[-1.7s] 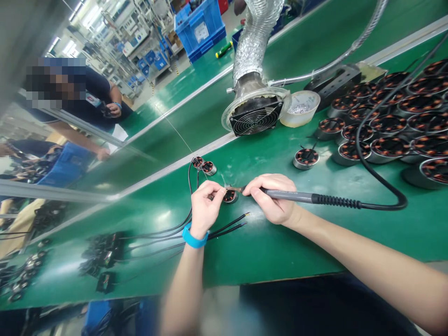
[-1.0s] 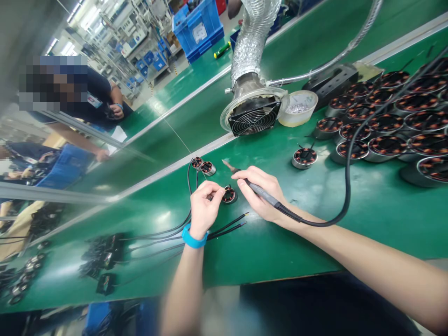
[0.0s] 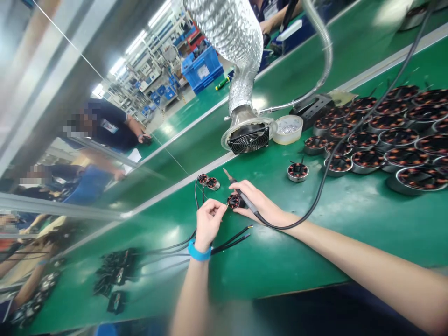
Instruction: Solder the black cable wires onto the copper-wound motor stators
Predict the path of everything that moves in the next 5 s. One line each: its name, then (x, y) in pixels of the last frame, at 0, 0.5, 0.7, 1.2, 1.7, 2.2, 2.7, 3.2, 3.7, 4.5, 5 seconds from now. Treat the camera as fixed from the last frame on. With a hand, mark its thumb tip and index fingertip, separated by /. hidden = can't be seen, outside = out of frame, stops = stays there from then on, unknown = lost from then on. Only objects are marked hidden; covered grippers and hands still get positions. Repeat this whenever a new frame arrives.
black cable: (181, 250) (210, 239) (205, 241) (193, 247) (182, 253) (181, 254) (181, 252) (216, 241) stops
left hand: (226, 205)/(225, 212) (234, 201)/(231, 201) (231, 200)/(232, 200) (231, 201)/(229, 201) (230, 203)/(227, 208) (228, 204)/(227, 207) (227, 204)/(227, 208) (235, 200)/(234, 201) (236, 203)/(229, 202) (238, 201)/(232, 205) (237, 207)/(229, 200)
right hand: (236, 208)/(230, 189) (241, 201)/(231, 188) (245, 196)/(230, 189) (241, 197)/(229, 193) (239, 198)/(228, 194) (239, 199)/(228, 195) (240, 198)/(228, 194) (241, 197)/(230, 193) stops

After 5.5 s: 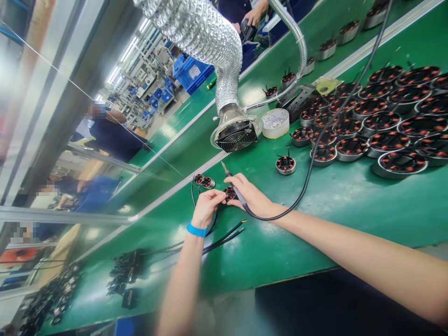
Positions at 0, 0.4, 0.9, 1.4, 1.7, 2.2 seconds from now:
soldering iron: (237, 190) (236, 189) (236, 188) (234, 193) (265, 188) (283, 210)
copper-wound motor stator: (230, 194) (228, 193) (228, 193) (223, 195) (212, 187) (214, 185)
black cable: (212, 227) (213, 227) (215, 229) (213, 240) (210, 232) (205, 220)
left hand: (227, 193)/(225, 198) (224, 193)/(224, 199) (225, 196)/(222, 196) (229, 195)/(226, 188) (215, 187)/(213, 181) (226, 223)/(234, 217)
right hand: (229, 200)/(224, 183) (229, 200)/(223, 183) (229, 199)/(223, 181) (241, 196)/(222, 183) (271, 185)/(251, 174) (269, 208)/(260, 199)

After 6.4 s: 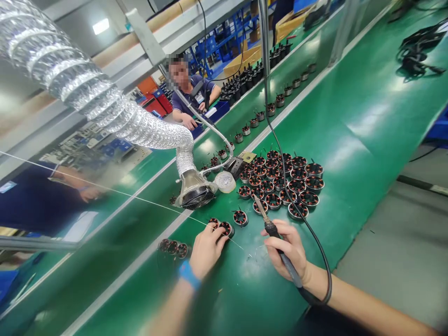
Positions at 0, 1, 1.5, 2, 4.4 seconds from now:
soldering iron: (277, 241) hidden hidden (267, 228) (277, 235)
copper-wound motor stator: (225, 230) (234, 202) stops
copper-wound motor stator: (214, 224) (227, 194) stops
copper-wound motor stator: hidden (157, 213) (156, 213) (162, 212) (232, 214)
left hand: (226, 235)/(228, 232) (220, 217)/(213, 216) (160, 215)/(159, 207) (159, 218)/(161, 212) (147, 224)/(137, 215)

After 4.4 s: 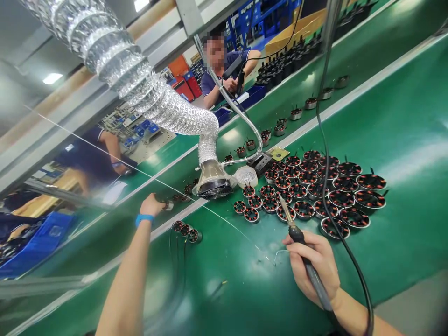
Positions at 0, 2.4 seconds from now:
copper-wound motor stator: (168, 205) (231, 222)
left hand: (165, 204)/(158, 194) (158, 215)/(162, 210)
right hand: (292, 247)/(288, 247) (284, 242)/(283, 243)

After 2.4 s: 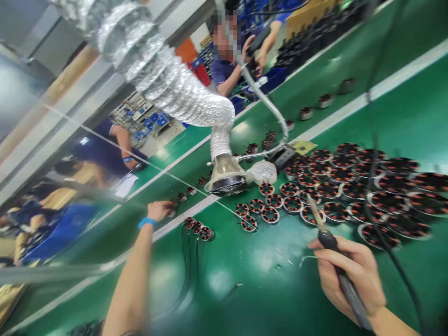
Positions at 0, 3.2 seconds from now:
soldering iron: (337, 264) (359, 255)
left hand: (170, 210)/(174, 205) (173, 206)/(165, 206)
right hand: (317, 252)/(316, 253) (336, 245)/(336, 243)

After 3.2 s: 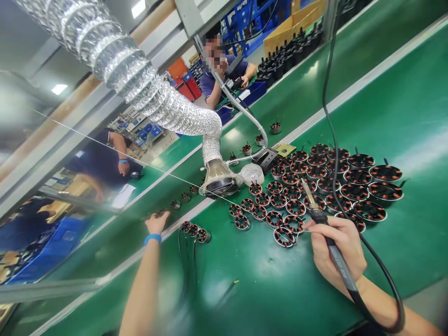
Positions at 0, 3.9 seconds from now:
left hand: (169, 213)/(161, 215) (147, 224)/(142, 228)

